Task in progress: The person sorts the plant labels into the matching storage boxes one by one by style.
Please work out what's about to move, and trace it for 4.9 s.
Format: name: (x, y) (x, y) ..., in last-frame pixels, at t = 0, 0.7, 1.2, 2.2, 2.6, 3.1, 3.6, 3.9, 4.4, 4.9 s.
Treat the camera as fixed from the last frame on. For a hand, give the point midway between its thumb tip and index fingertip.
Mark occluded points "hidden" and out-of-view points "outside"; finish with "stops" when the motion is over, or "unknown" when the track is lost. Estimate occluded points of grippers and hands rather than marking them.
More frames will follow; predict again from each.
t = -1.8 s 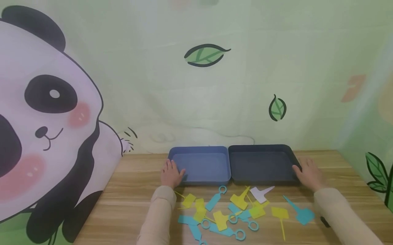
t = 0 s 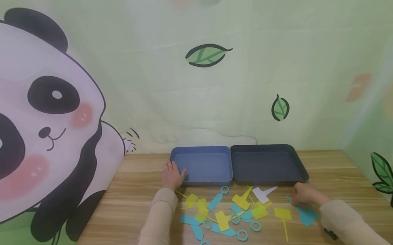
teal T-shaped plant label: (306, 215) (303, 214) (303, 214) (300, 213) (300, 213) (300, 213) (302, 212) (303, 211) (303, 211) (303, 200)
right hand: (285, 195) (284, 194) (290, 196) (294, 204) (295, 206) (296, 207) (297, 208) (298, 208) (299, 205) (299, 196)

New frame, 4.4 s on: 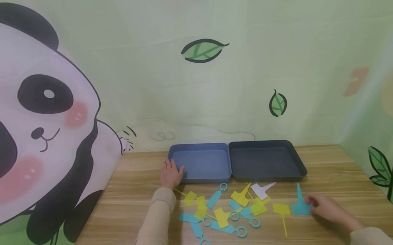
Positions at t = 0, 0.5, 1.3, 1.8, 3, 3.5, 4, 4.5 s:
teal T-shaped plant label: (302, 206) (301, 196) (288, 166) (275, 161) (267, 167) stops
right hand: (297, 201) (297, 192) (285, 164) (274, 158) (266, 163) (267, 165) (267, 164) (264, 153)

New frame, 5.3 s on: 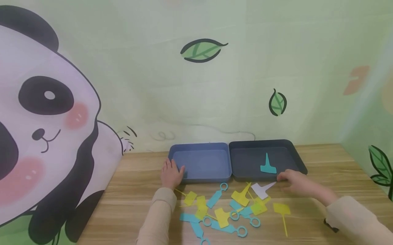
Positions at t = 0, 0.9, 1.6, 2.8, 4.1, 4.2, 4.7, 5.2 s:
yellow thin-stemmed plant label: (282, 212) (282, 212) (281, 210) (277, 210) (271, 212) stops
right hand: (270, 181) (276, 201) (277, 202) (280, 203) (265, 204) stops

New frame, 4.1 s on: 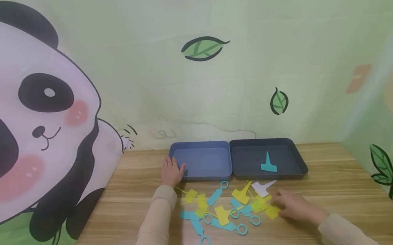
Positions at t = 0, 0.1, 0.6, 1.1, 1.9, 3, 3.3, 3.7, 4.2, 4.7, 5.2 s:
yellow thin-stemmed plant label: (271, 211) (271, 211) (271, 210) (272, 210) (271, 180) (258, 162) (256, 165) stops
right hand: (266, 203) (266, 203) (267, 203) (268, 202) (266, 174) (254, 157) (252, 160) (253, 162) (253, 162) (251, 155) (256, 171)

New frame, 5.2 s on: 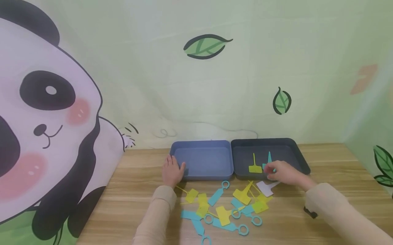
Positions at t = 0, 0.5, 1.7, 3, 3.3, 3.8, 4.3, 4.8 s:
white T-shaped plant label: (266, 188) (266, 188) (267, 189) (265, 193) (266, 193) (266, 191) (266, 191) (268, 179)
right hand: (258, 171) (263, 184) (263, 183) (265, 188) (266, 187) (266, 186) (267, 186) (268, 172)

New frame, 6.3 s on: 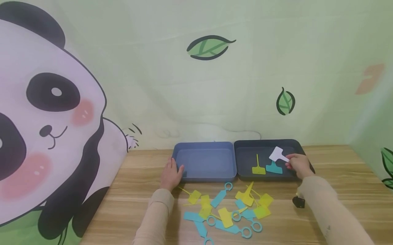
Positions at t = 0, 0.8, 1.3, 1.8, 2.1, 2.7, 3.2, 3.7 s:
right hand: (279, 157) (279, 161) (277, 161) (273, 151) (264, 158) (258, 191) stops

